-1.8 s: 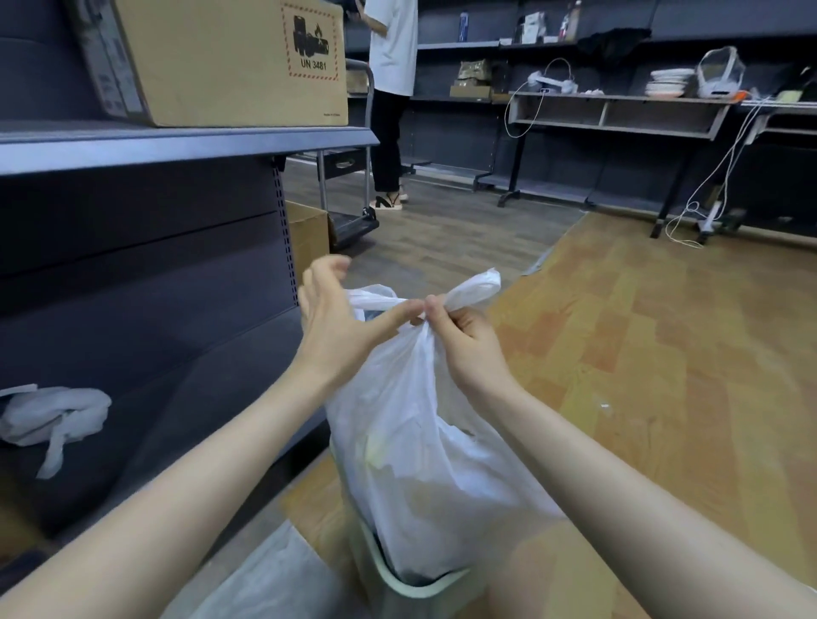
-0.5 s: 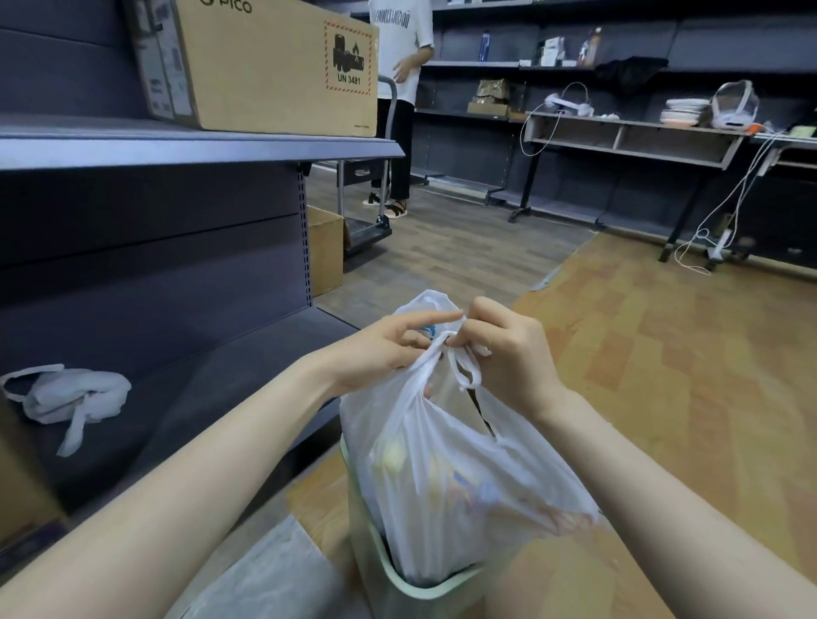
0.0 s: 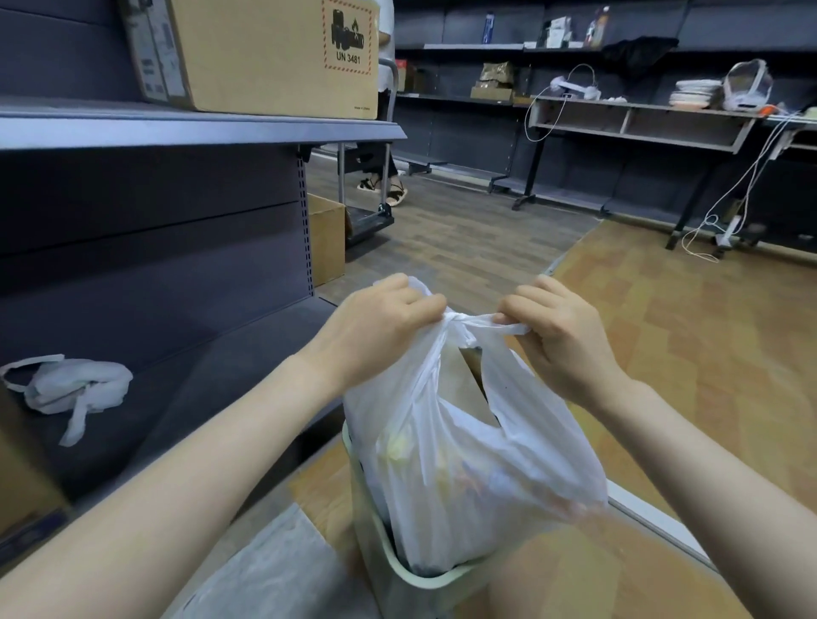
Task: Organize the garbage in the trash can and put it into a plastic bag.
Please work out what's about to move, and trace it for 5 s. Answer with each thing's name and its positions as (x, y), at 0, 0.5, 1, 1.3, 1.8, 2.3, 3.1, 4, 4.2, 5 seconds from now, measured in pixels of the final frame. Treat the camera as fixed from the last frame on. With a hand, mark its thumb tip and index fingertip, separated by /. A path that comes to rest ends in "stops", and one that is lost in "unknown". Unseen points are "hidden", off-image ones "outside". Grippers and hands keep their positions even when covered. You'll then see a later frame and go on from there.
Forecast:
left hand: (409, 310)/(423, 321) (344, 363)/(351, 371) (406, 281)/(394, 320) (397, 341)/(370, 375) (420, 335)/(378, 362) (385, 330)/(360, 369) (420, 341)/(435, 334) (410, 327)/(423, 363) (406, 326)/(401, 360) (402, 306)/(410, 342)
right hand: (504, 300)/(509, 325) (545, 399)/(564, 425) (487, 293)/(510, 310) (526, 361)/(543, 389) (508, 337)/(537, 361) (514, 361)/(534, 383) (485, 366)/(508, 375) (459, 357)/(483, 381) (455, 342)/(495, 377) (445, 324)/(433, 346)

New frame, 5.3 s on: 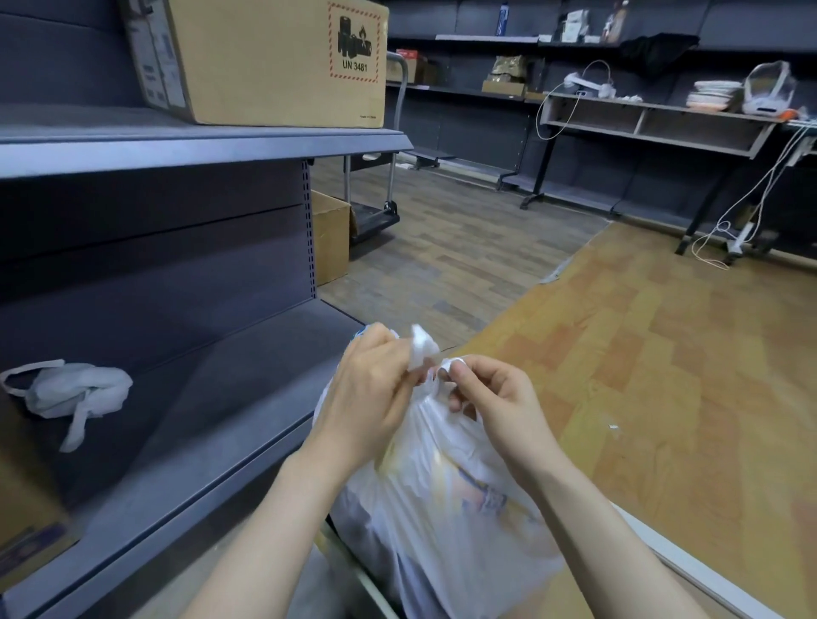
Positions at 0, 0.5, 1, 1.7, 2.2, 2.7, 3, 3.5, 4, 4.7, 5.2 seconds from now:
filled white plastic garbage bag with blue print: (444, 510) (440, 506) (450, 503) (444, 510) (436, 515) (439, 518) (441, 518) (460, 513) (470, 505) (450, 519) (448, 514)
left hand: (413, 354)/(419, 373) (417, 342)/(410, 379) (422, 362)/(452, 353) (428, 385)/(407, 367) (416, 373)/(394, 365) (418, 375)/(389, 370) (425, 376)/(398, 369) (438, 375)/(417, 383) (439, 371)/(427, 369) (417, 375)/(413, 363) (428, 370)/(426, 370)
right hand: (450, 361)/(436, 384) (454, 361)/(429, 371) (450, 367)/(445, 381) (435, 364)/(425, 372) (433, 368)/(427, 373) (410, 410)/(411, 410) (408, 408)/(425, 396) (435, 386)/(441, 385) (436, 377)/(446, 385) (439, 387)/(433, 393) (440, 389)/(451, 406)

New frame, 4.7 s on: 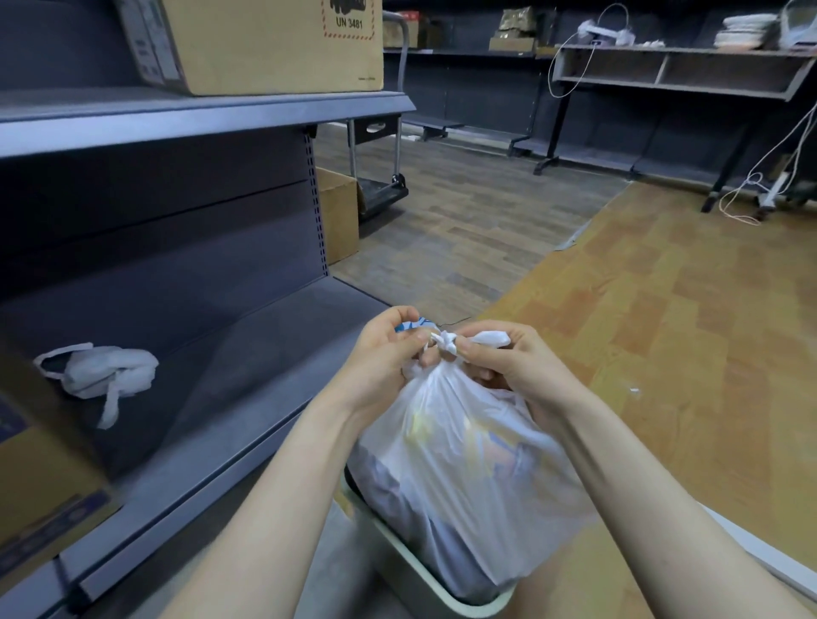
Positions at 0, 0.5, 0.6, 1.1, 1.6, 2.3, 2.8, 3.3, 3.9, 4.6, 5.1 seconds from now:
filled white plastic garbage bag with blue print: (466, 472) (464, 467) (459, 470) (452, 468) (452, 476) (465, 461) stops
left hand: (429, 336)/(423, 323) (439, 329)/(435, 328) (429, 332)/(441, 321) (445, 341)/(461, 329) (439, 355)/(446, 338) (417, 371)/(374, 370) (422, 377)/(395, 374) (426, 378)/(428, 379) (395, 385)/(423, 390) (432, 378)/(428, 390) (424, 375)/(408, 396)
right hand: (451, 345)/(445, 352) (452, 349)/(463, 364) (457, 352)/(458, 361) (451, 347)/(459, 362) (445, 356)/(449, 359) (509, 386)/(520, 397) (533, 385)/(537, 401) (501, 397)/(499, 401) (553, 389)/(535, 403) (507, 388)/(501, 399) (524, 392)/(524, 412)

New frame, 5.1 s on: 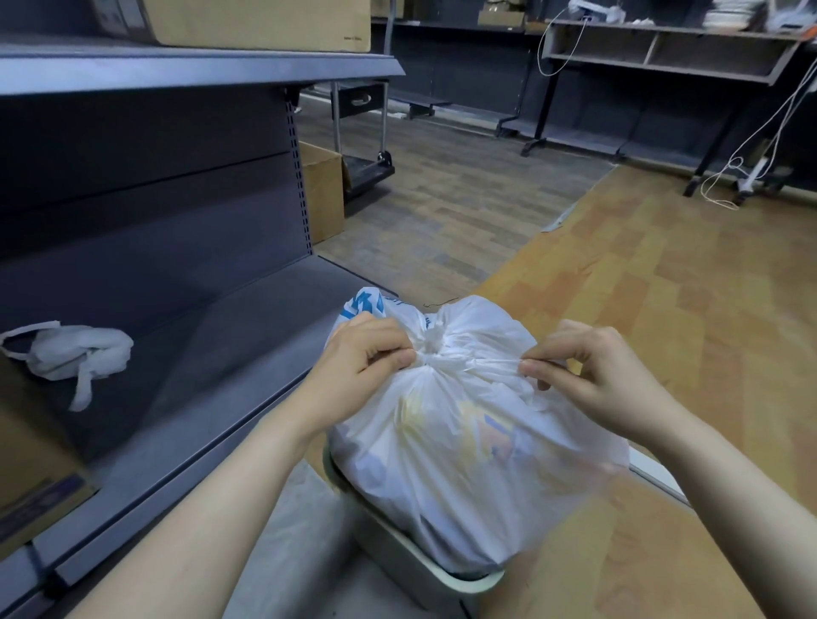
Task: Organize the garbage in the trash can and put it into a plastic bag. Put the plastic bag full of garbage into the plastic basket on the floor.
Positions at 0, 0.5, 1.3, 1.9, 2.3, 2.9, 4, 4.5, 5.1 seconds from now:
filled white plastic garbage bag with blue print: (462, 431) (469, 429) (450, 443) (449, 420) (453, 401) (466, 377) (505, 41) hidden hidden
left hand: (416, 348)/(399, 371) (419, 349)/(395, 373) (386, 302)/(385, 322) (379, 289)/(355, 321) (385, 294)/(371, 322) (311, 353)/(300, 346) outside unknown
right hand: (518, 365)/(518, 385) (520, 368)/(528, 389) (429, 363)/(412, 333) (400, 381)/(413, 342) (411, 380)/(415, 346) (444, 388)/(439, 348) outside/(539, 5) unknown

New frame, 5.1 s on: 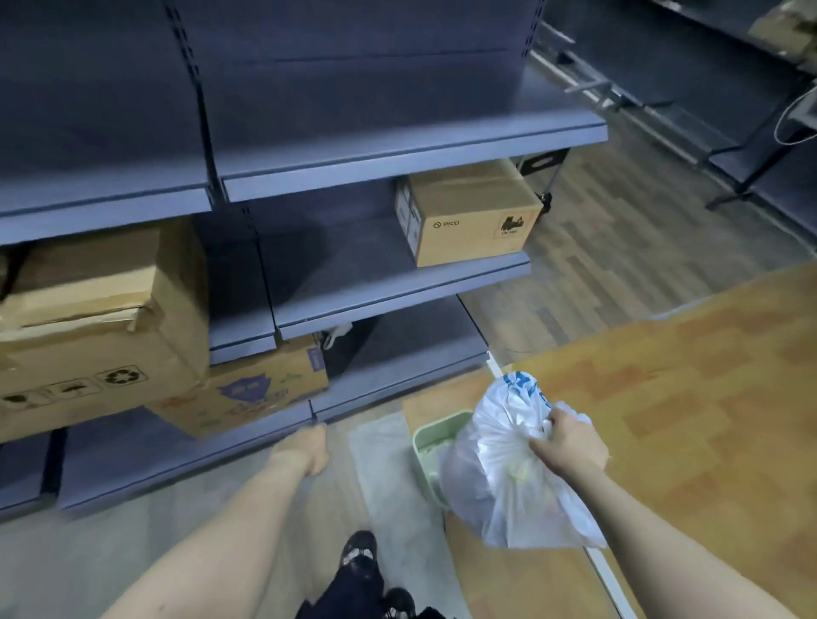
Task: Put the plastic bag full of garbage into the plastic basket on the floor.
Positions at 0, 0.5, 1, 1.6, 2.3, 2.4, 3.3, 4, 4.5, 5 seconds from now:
filled white plastic garbage bag with blue print: (513, 470) (534, 447) (564, 439) (573, 435) (589, 420) (592, 425) outside outside outside outside
light green trash can: (440, 457) (440, 457) (461, 448) (486, 404) (510, 383) (510, 383) hidden hidden hidden hidden
left hand: (319, 450)/(317, 439) (440, 457)/(426, 443) (436, 466)/(426, 467) (466, 420)/(460, 421) (482, 386)/(476, 381) (484, 373)/(477, 369) outside unknown
right hand: (535, 432)/(547, 431) (558, 441)/(561, 439) (584, 433)/(589, 429) (599, 433)/(602, 428) (615, 395)/(619, 389) (611, 385)/(612, 376) (196, 566)/(192, 549) outside unknown

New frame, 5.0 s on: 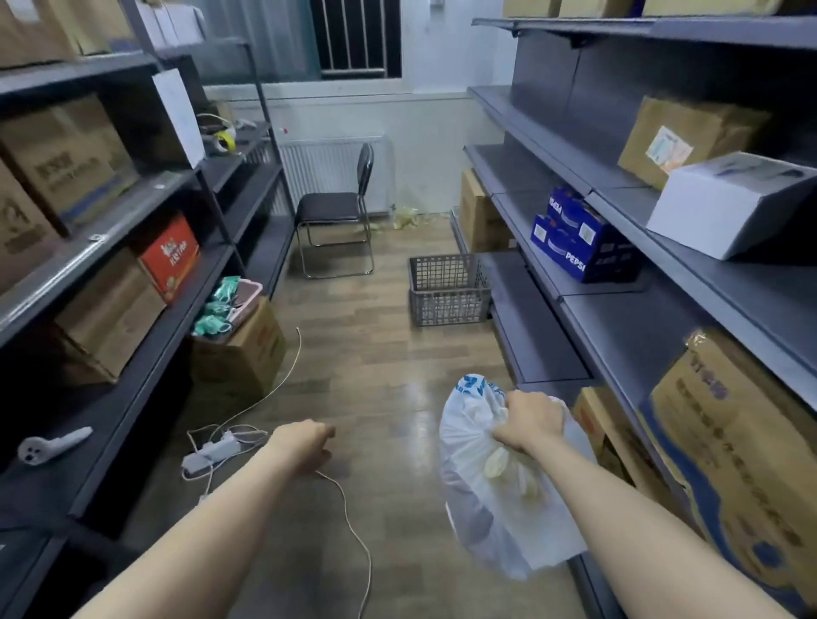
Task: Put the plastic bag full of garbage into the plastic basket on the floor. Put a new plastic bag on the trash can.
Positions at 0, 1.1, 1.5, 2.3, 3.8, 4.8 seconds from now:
filled white plastic garbage bag with blue print: (508, 482) (461, 246) (446, 215) (452, 201) (460, 255) (455, 236)
left hand: (329, 450)/(334, 429) (378, 229)/(377, 224) (374, 202)/(372, 202) (410, 195)/(410, 197) (446, 239)/(447, 241) (437, 234)/(441, 236)
right hand: (505, 425)/(509, 418) (463, 223)/(466, 220) (454, 199)/(455, 196) (460, 196)/(459, 195) (471, 252)/(473, 256) (471, 239)/(478, 243)

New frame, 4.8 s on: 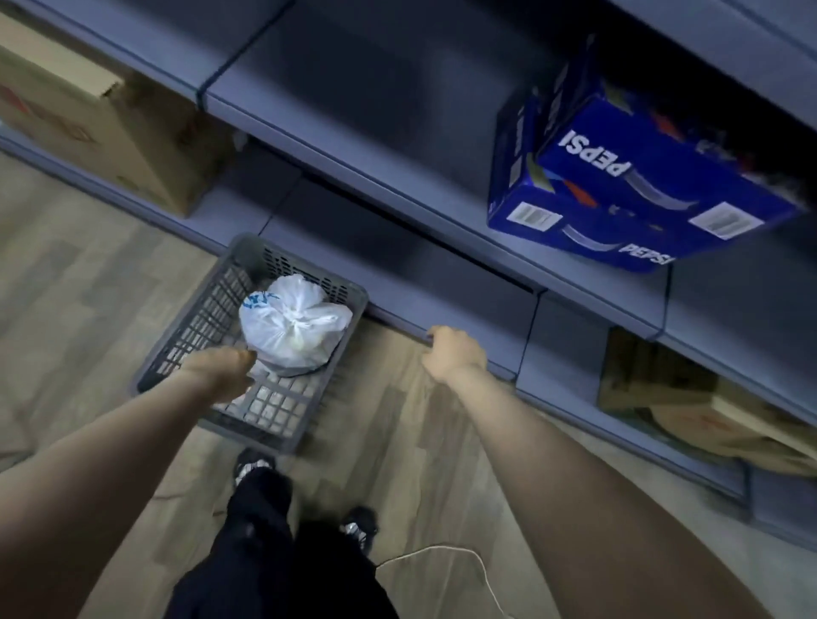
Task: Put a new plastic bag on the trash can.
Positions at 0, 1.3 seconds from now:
left hand: (255, 376)/(250, 356) outside
right hand: (429, 353)/(430, 333) outside

